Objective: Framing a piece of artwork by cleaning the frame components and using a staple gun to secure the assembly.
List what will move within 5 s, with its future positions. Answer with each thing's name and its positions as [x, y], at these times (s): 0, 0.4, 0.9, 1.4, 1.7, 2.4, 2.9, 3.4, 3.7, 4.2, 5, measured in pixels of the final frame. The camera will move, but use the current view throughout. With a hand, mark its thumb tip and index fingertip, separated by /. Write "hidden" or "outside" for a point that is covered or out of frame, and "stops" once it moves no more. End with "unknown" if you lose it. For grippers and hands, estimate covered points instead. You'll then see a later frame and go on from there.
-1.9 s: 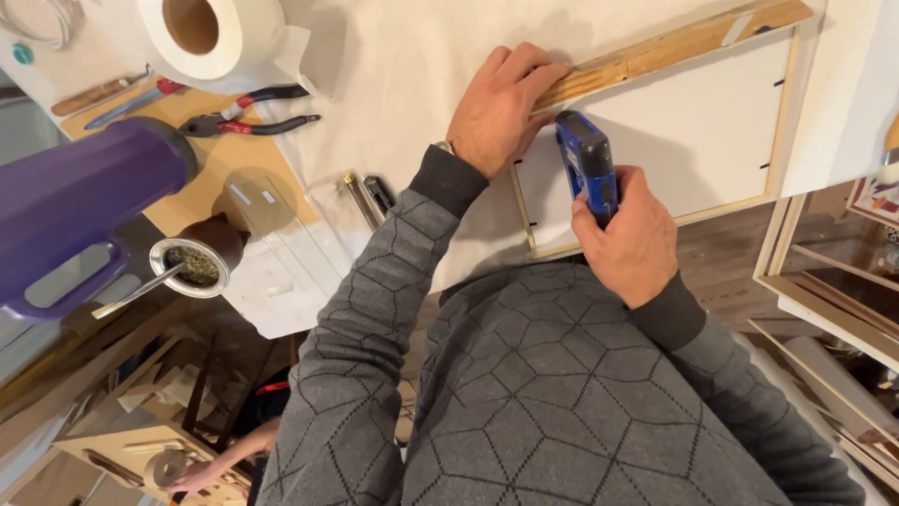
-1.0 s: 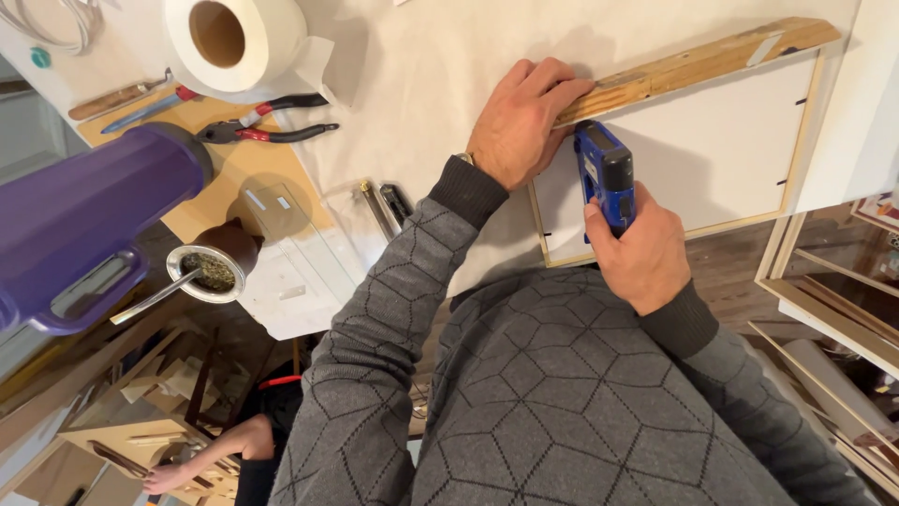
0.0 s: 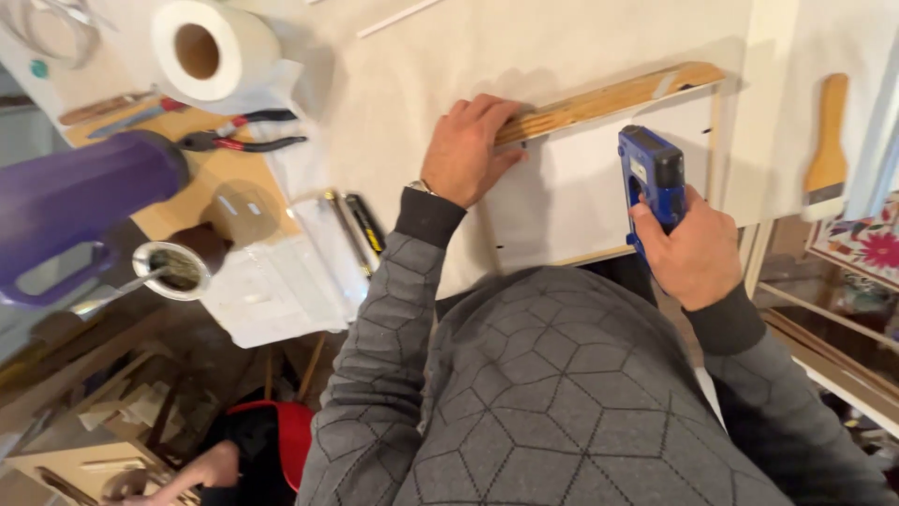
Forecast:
blue staple gun: [653, 179] [666, 169] [669, 164] [669, 158] [674, 163] [796, 179] [776, 199] [789, 199] [680, 214] [547, 218] [548, 218]
wooden slat with tape: [607, 104] [597, 112] [605, 112] [605, 107] [610, 113] [458, 340] [577, 289] [586, 274] [589, 269] [576, 268] [576, 270]
left hand: [523, 158]/[527, 104] [620, 131]/[629, 81] [622, 110]/[642, 80] [621, 109]/[642, 81] [624, 112]/[646, 85] [451, 308]/[408, 299] [539, 284]/[524, 293] [553, 276]/[510, 290] [563, 298]/[492, 314] [546, 281]/[526, 271] [531, 280]/[528, 276]
right hand: [634, 207]/[652, 200] [657, 197]/[672, 195] [658, 197]/[673, 196] [657, 191]/[672, 191] [664, 194]/[677, 195] [794, 190]/[770, 184] [778, 209]/[756, 203] [791, 213]/[773, 198] [709, 220]/[691, 186] [566, 213]/[544, 195] [567, 207]/[542, 194]

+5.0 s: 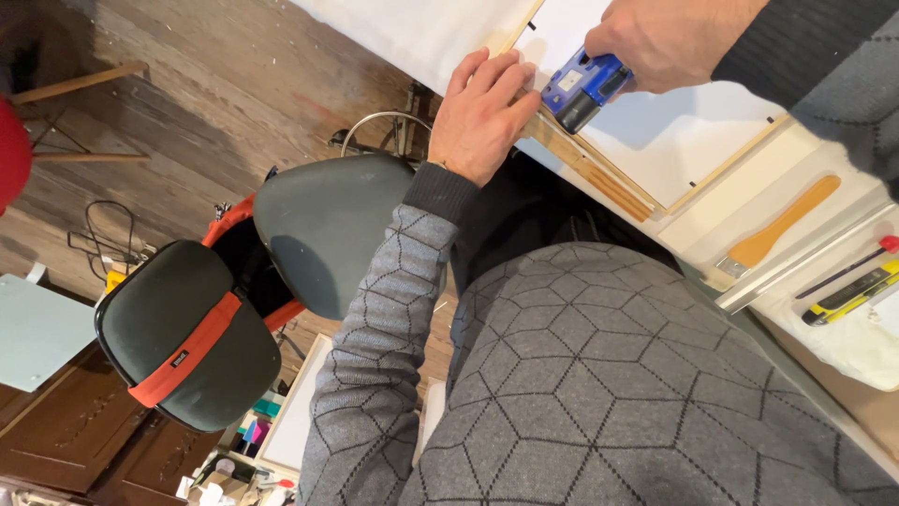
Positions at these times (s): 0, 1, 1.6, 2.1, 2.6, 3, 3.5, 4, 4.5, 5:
blue staple gun: [584, 87] [593, 90] [764, 192] [780, 218] [778, 238] [823, 257] outside outside hidden hidden
wooden slat with tape: [562, 148] [571, 149] [578, 141] [580, 143] [583, 150] [593, 159] [634, 154] outside outside outside
left hand: [521, 110]/[528, 98] [526, 105]/[533, 96] [614, 169]/[629, 146] [618, 175]/[628, 161] [615, 180]/[621, 167] [614, 182]/[622, 169] [599, 176]/[623, 157] outside outside outside
right hand: [612, 93]/[613, 54] [617, 84]/[619, 58] [713, 142]/[717, 116] [714, 148]/[719, 120] [711, 165]/[704, 129] [725, 174]/[731, 137] outside/[890, 184] [861, 209]/[850, 195] outside unknown

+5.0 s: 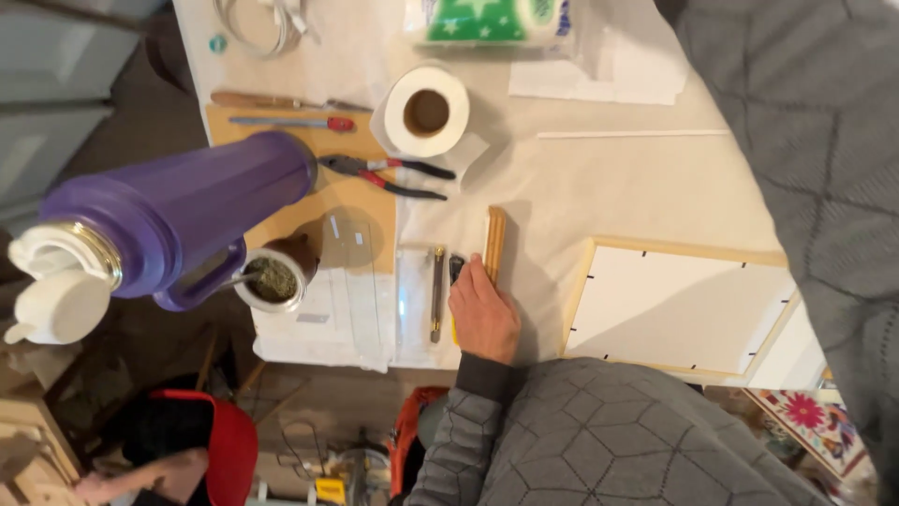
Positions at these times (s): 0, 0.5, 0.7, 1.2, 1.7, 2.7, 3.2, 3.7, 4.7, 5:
framed pink and black artwork: [681, 312] [681, 312] [681, 312] [677, 304] [825, 408] [859, 428] outside outside outside outside
left hand: [494, 286]/[471, 253] [487, 282]/[469, 248] [506, 294]/[471, 263] [568, 315]/[565, 282] [592, 404]/[602, 384] [637, 444]/[627, 393] outside [694, 483]/[698, 420] [594, 350]/[646, 340] [633, 334]/[651, 308]

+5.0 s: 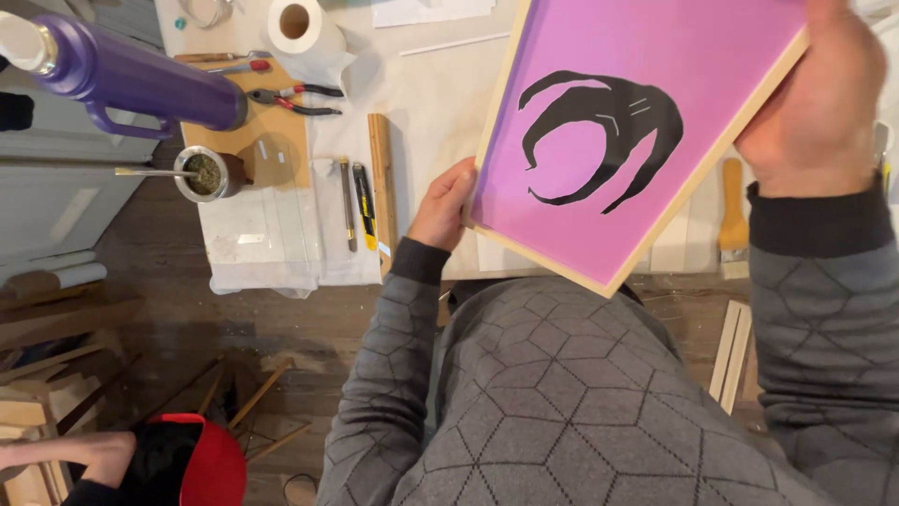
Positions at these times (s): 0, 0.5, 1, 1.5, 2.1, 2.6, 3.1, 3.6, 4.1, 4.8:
framed pink and black artwork: [625, 119] [629, 122] [640, 133] [614, 152] [593, 177] [552, 182] [580, 166] [666, 150] [668, 170] [676, 169]
crumpled white tissue: outside outside outside outside outside outside outside [850, 53] [590, 125] [531, 197]
left hand: [465, 173]/[491, 165] [477, 179]/[506, 167] [488, 184]/[517, 172] [473, 186]/[505, 171] [486, 227]/[505, 205] [483, 215]/[498, 207] [518, 212]/[526, 202] [561, 220]/[571, 194] [557, 234]/[577, 200] [561, 244]/[585, 199]
right hand: [841, 18]/[766, 6] [811, 54]/[734, 31] [828, 44]/[758, 37] [790, 73]/[725, 68] [756, 90]/[699, 77] [846, 87]/[862, 75] [888, 77]/outside [813, 103]/[828, 95] [644, 129]/[640, 119] [584, 196]/[573, 179]

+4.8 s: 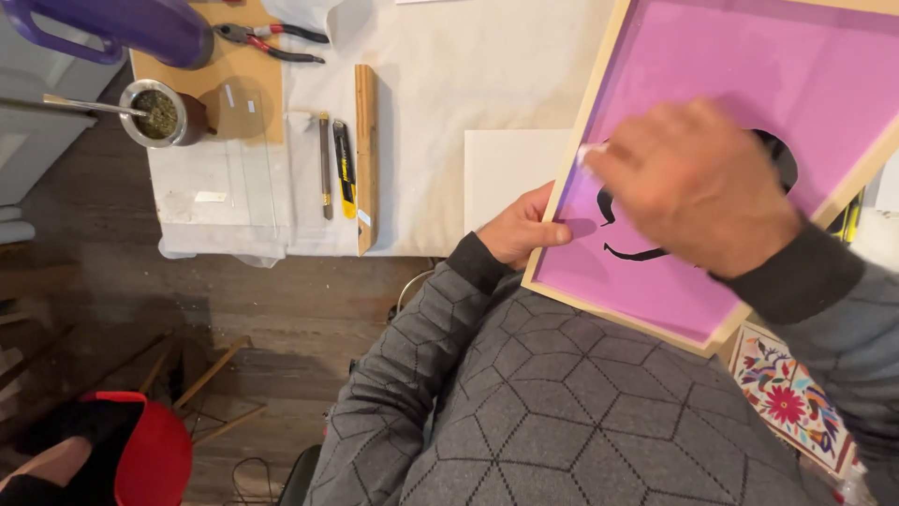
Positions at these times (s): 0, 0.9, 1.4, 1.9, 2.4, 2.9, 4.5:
framed pink and black artwork: [702, 162] [707, 170] [704, 188] [692, 171] [654, 160] [615, 149] [846, 19]
crumpled white tissue: [590, 155] hidden hidden hidden [848, 171] [883, 97] [883, 97]
left hand: [568, 233]/[596, 187] [565, 232]/[590, 195] [571, 237]/[594, 192] [560, 225]/[586, 197] [558, 216]/[573, 185] [533, 206]/[544, 180] [660, 34]/outside
right hand: [611, 177]/[601, 157] [598, 202]/[596, 187] [603, 214]/[598, 198] unknown

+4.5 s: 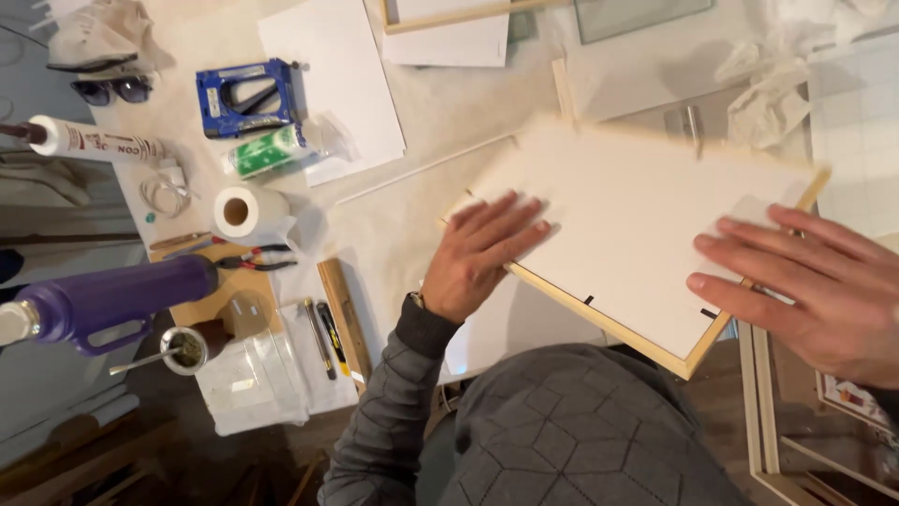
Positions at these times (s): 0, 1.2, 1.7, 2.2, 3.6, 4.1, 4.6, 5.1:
empty light wooden frame: [464, 7] [464, 7] [464, 7] [464, 7] [511, 276] [502, 279] stops
left hand: [513, 246]/[544, 225] [536, 144]/[543, 115] [537, 148]/[535, 138] [538, 142]/[533, 132] [388, 308]/[390, 301] [430, 331]/[414, 305] [430, 321]/[416, 296] [486, 244]/[470, 229]

